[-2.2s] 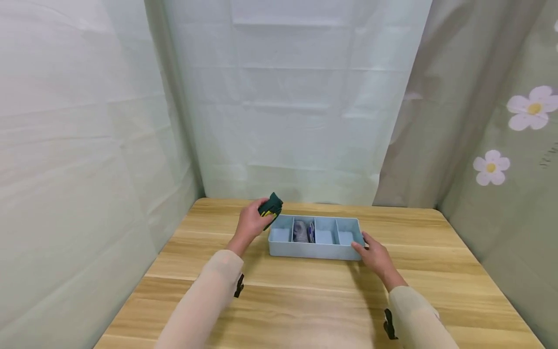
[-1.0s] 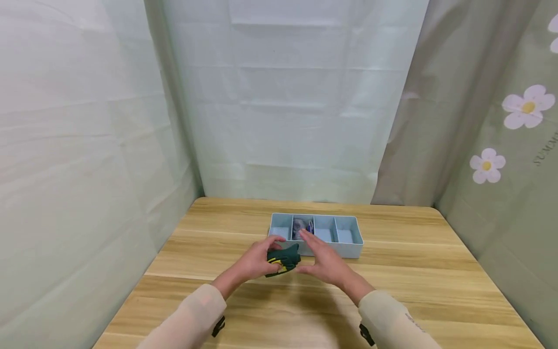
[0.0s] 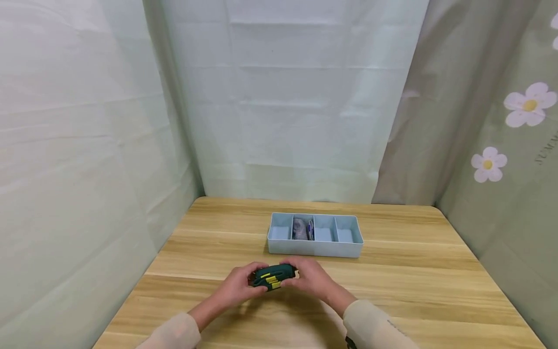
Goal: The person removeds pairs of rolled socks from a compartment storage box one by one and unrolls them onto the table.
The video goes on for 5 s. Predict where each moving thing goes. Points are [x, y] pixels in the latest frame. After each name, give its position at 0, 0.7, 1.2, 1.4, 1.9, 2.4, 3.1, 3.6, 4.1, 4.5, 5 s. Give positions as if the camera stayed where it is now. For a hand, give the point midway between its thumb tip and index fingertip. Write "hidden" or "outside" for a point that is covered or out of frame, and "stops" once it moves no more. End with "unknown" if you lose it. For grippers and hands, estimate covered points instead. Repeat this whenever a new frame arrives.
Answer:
dark green sock with yellow marks: [273, 276] [266, 282] [267, 289] [267, 289] [265, 286] [265, 286] [262, 287] stops
left hand: [260, 279] [252, 286] [255, 281] [254, 279] [251, 277] [250, 277] [245, 278] [243, 275] [247, 278] [241, 272] [240, 267]
right hand: [270, 276] [268, 280] [268, 287] [268, 287] [265, 296] [262, 300] [260, 305] stops

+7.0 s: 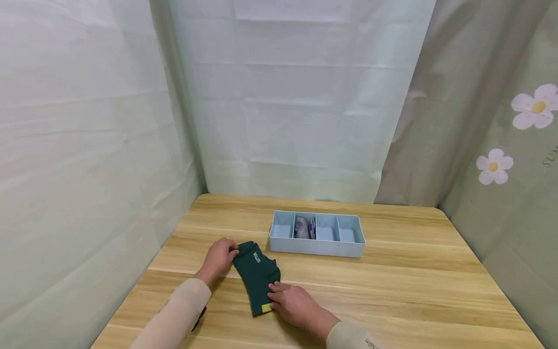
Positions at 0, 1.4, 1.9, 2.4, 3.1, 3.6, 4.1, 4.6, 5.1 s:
left hand: [228, 252] [226, 241] [231, 250] [234, 253] [233, 252] [229, 253] [221, 259] [224, 259] [221, 265]

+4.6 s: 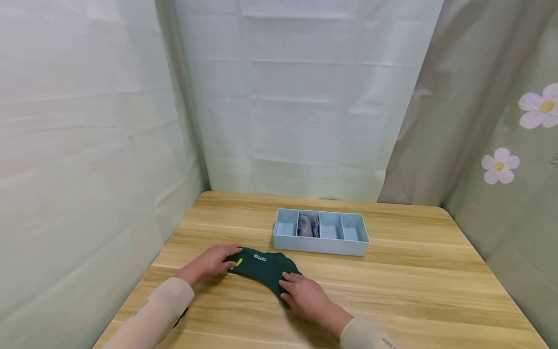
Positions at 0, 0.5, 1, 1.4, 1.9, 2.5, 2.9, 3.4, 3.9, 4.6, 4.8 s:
dark green sock with yellow marks: [266, 268] [265, 268] [264, 268] [259, 267] [254, 267] [262, 266] [250, 270] [242, 275] [240, 279] [246, 280] [251, 274]
dark green sock with yellow marks: hidden hidden hidden hidden hidden hidden [209, 303] [209, 314] [212, 317] [245, 329] [245, 326]
left hand: [228, 257] [225, 262] [222, 265] [218, 268] [209, 276] [245, 266] [236, 272] [229, 278] [236, 268] [234, 268] [240, 262]
right hand: [272, 291] [274, 295] [277, 290] [277, 284] [275, 277] [274, 284] [268, 281] [264, 274] [239, 295] [243, 288] [237, 304]

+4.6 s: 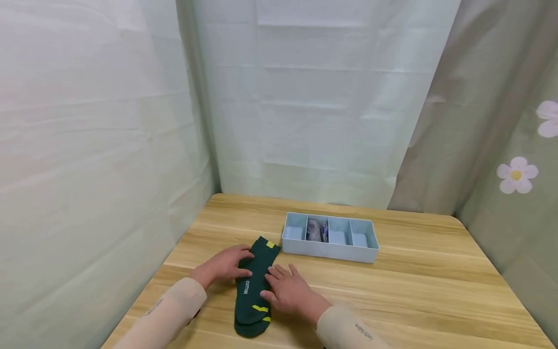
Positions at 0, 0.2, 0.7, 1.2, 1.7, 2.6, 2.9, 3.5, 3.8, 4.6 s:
dark green sock with yellow marks: [255, 281] [259, 275] [264, 268] [265, 266] [264, 265] [264, 265] [264, 264] [261, 263] [258, 260] [238, 256]
dark green sock with yellow marks: [252, 330] [252, 327] [261, 312] [260, 307] stops
left hand: [242, 269] [248, 264] [252, 254] [253, 251] [240, 246] [240, 248] [240, 247] [237, 243] [234, 241] [211, 244]
right hand: [251, 289] [245, 305] unknown

